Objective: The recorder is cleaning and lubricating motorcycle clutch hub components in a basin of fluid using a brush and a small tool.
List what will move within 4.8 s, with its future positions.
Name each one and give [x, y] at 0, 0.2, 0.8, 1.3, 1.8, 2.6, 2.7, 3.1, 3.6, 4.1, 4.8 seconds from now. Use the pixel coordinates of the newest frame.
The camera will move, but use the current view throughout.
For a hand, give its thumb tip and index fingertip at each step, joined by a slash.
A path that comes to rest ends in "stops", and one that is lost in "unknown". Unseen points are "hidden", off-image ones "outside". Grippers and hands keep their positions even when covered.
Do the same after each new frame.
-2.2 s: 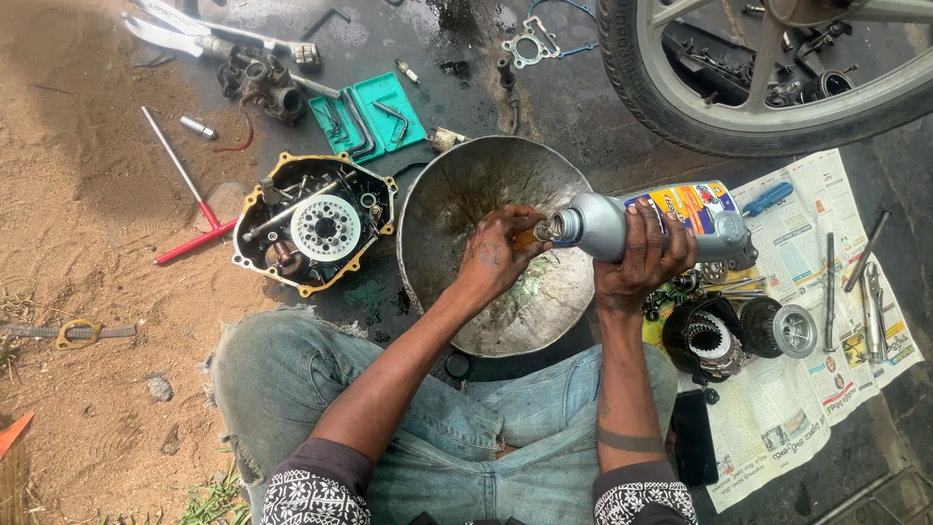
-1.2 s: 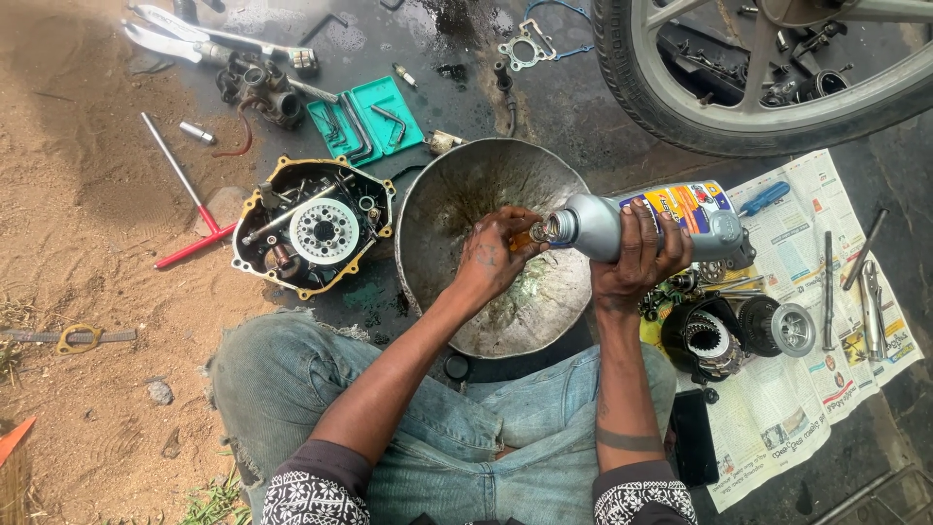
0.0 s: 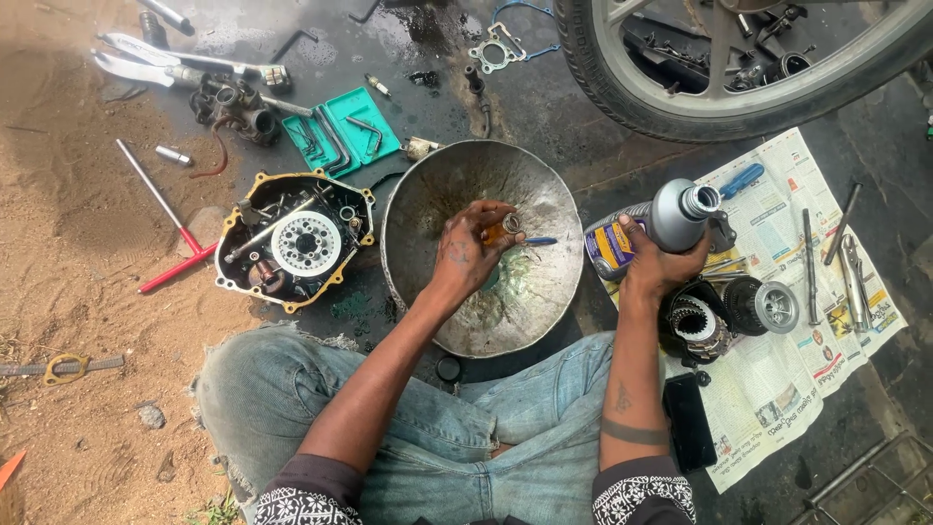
grey motor oil bottle: [652, 227] [666, 235] [627, 230] [613, 230] stops
small bottle of amber oil: [497, 232] [494, 234] [495, 234] [491, 230] [494, 243] [495, 247] [502, 248] [502, 250] [505, 251] [507, 255] [500, 270]
small gold bottle cap: hidden hidden hidden hidden [473, 239] [498, 209] [507, 219] [510, 226] [513, 231] [520, 235] [515, 254]
left hand: [523, 240]/[512, 213] [521, 243]/[510, 217] [519, 244]/[510, 220] [521, 241]/[509, 215] [510, 244]/[507, 217] [511, 225]/[502, 201] [518, 232]/[509, 209] [523, 242]/[512, 220] [516, 246]/[510, 229] [527, 254]/[531, 230] [541, 256]/[542, 225]
right hand: [622, 218]/[687, 207] [643, 223]/[704, 214] [600, 234]/[663, 212] [529, 253]/[555, 208] [476, 259]/[490, 227] [473, 255]/[493, 228] [479, 260]/[491, 234] [484, 262]/[492, 235] [474, 266]/[485, 228] [484, 283]/[482, 253] [481, 298]/[488, 253]

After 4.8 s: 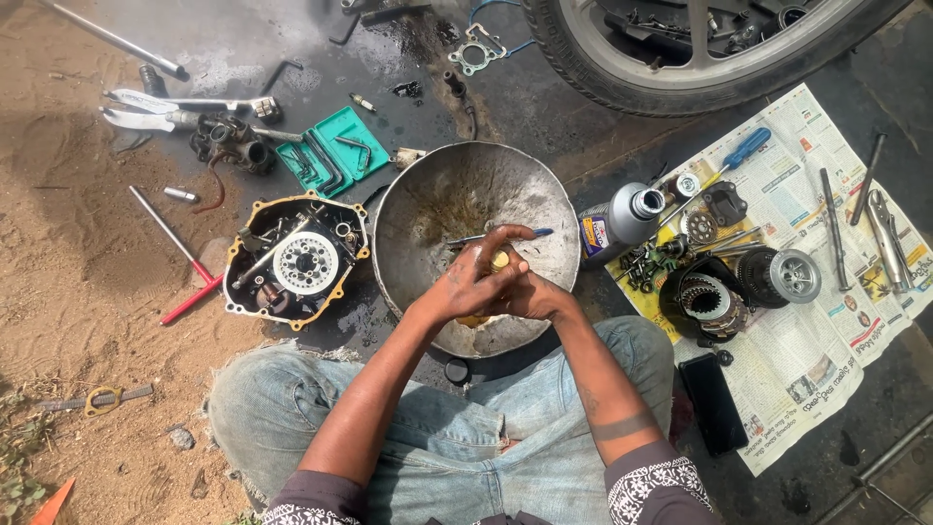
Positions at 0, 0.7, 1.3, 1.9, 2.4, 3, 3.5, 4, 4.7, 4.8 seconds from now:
small bottle of amber oil: [496, 277] [472, 265] [483, 277] [461, 277] [468, 272] [480, 272] [497, 256] [589, 148] [555, 150] [555, 150]
small gold bottle cap: [500, 260] [450, 231] [451, 237] [452, 243] [457, 239] [479, 249] [486, 242] [609, 129] [566, 124] [566, 124]
left hand: [524, 259]/[525, 229] [466, 217]/[466, 207] [511, 222]/[524, 215] [489, 220]/[498, 213] [502, 222]/[511, 212] [511, 236]/[526, 217] [530, 235]/[514, 182] [476, 208]/[463, 181] [494, 224]/[480, 194] [496, 228]/[481, 196]
right hand: [485, 306]/[489, 261] [446, 285]/[461, 254] [499, 279]/[459, 267] [443, 305]/[445, 262] [447, 299]/[458, 265] [456, 292]/[478, 249] [478, 253]/[492, 228] [574, 149]/[619, 128] [601, 200]/[675, 155] [610, 225]/[702, 185]

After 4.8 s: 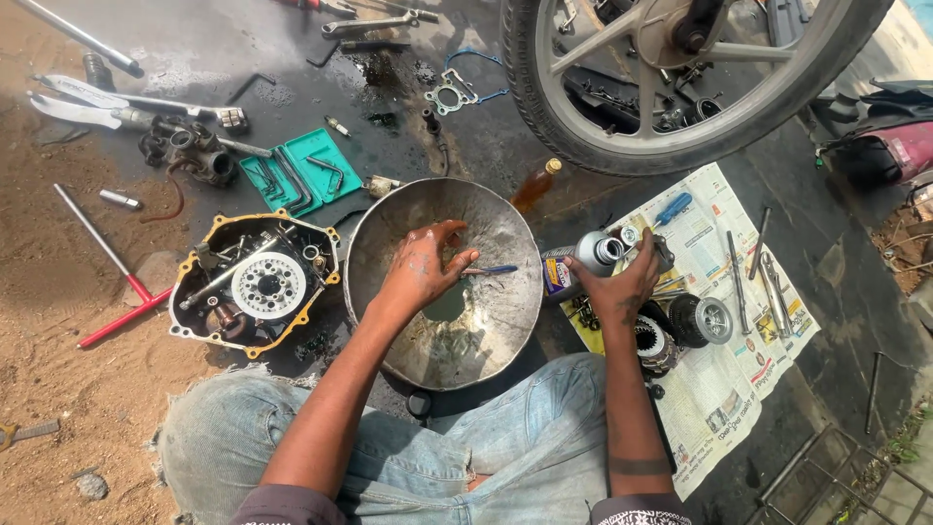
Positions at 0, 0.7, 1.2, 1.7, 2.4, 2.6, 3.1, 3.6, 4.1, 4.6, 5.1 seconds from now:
grey motor oil bottle: [580, 264] [608, 226] [584, 207] [568, 217] [571, 214] [571, 214] [571, 214] [571, 214] [571, 214] [571, 214] [584, 211]
black oil bottle cap: [418, 403] [418, 403] [418, 403] [418, 403] [446, 376] [456, 366] [477, 345] [624, 179] [615, 180] [607, 192] [617, 196]
left hand: [477, 259]/[460, 228] [476, 283]/[472, 252] [465, 287]/[463, 256] [456, 292]/[451, 268] [453, 282]/[450, 249] [450, 280]/[443, 252] [452, 281]/[448, 245] [453, 282]/[448, 248] [446, 281]/[441, 247] [515, 286]/[508, 257] [575, 221]/[577, 177]
right hand: [570, 260]/[646, 228] [594, 225]/[641, 215] [573, 209]/[613, 196] [552, 218]/[597, 214] [405, 401]/[396, 397] [407, 409]/[400, 410] [477, 361]/[465, 326] [629, 192]/[614, 167] [588, 192]/[608, 174] [583, 195]/[600, 181] [589, 194]/[605, 185]

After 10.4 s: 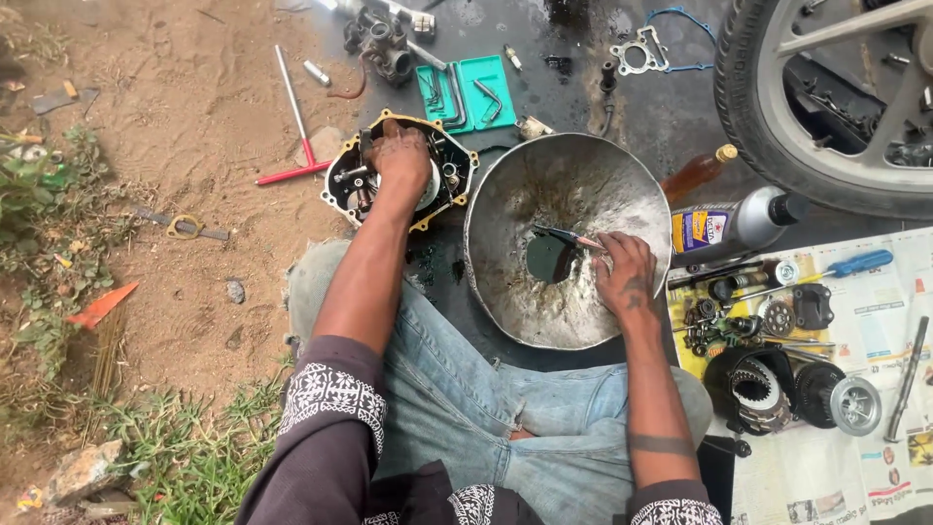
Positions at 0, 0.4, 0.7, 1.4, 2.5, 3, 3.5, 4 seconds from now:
blue toothbrush: [573, 238] [580, 247] [610, 254] [598, 291] [573, 254] [577, 255] [596, 256] [597, 259]
round silver clutch hub plate: [413, 184] [434, 176] [594, 215] [595, 202] [585, 207] [590, 209] [591, 202] [599, 205]
left hand: [413, 149]/[414, 134] [415, 132]/[406, 151] [570, 202]/[565, 197] [545, 185]/[569, 175] [536, 188]/[569, 178] [538, 188]/[572, 179] [533, 183]/[568, 173] [540, 185]/[579, 175]
right hand: [596, 261]/[602, 233] [611, 259]/[594, 246] [620, 277]/[614, 252] [601, 313]/[598, 292] [572, 290]/[574, 265] [579, 291]/[578, 267] [594, 284]/[592, 260] [606, 287]/[596, 264]

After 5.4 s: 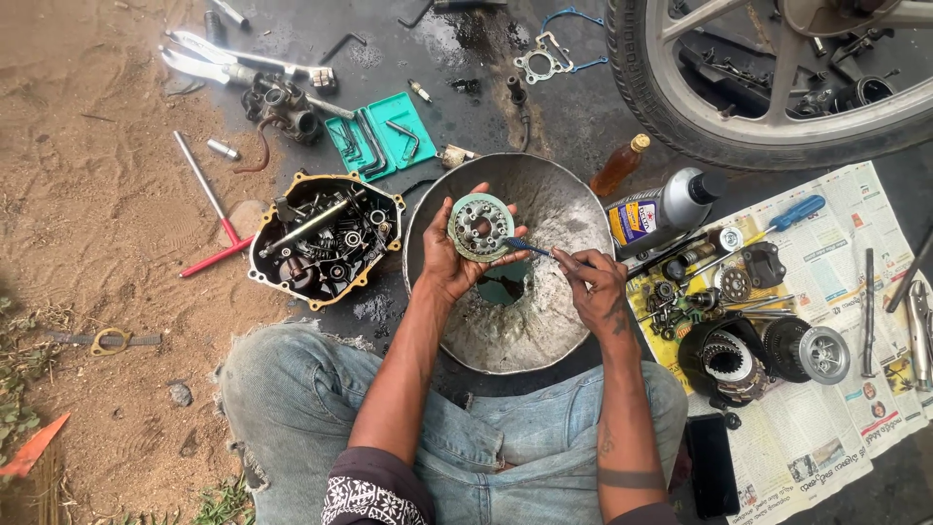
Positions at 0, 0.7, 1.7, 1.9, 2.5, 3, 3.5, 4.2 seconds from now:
blue toothbrush: [542, 252] [546, 243] [488, 265] [485, 254] [490, 250] [492, 254] [526, 280] [479, 256]
left hand: [444, 197]/[488, 183] [443, 198]/[480, 182] [438, 200]/[470, 182] [447, 202]/[478, 180] [459, 207]/[497, 196] [460, 216]/[490, 198] [437, 207]/[471, 192] [453, 201]/[486, 188]
right hand: [561, 271]/[552, 250] [558, 269]/[555, 248] [504, 295]/[500, 270] [498, 286]/[496, 261] [501, 283]/[499, 258] [500, 286]/[498, 260] [535, 297]/[534, 285] [489, 285]/[488, 260]

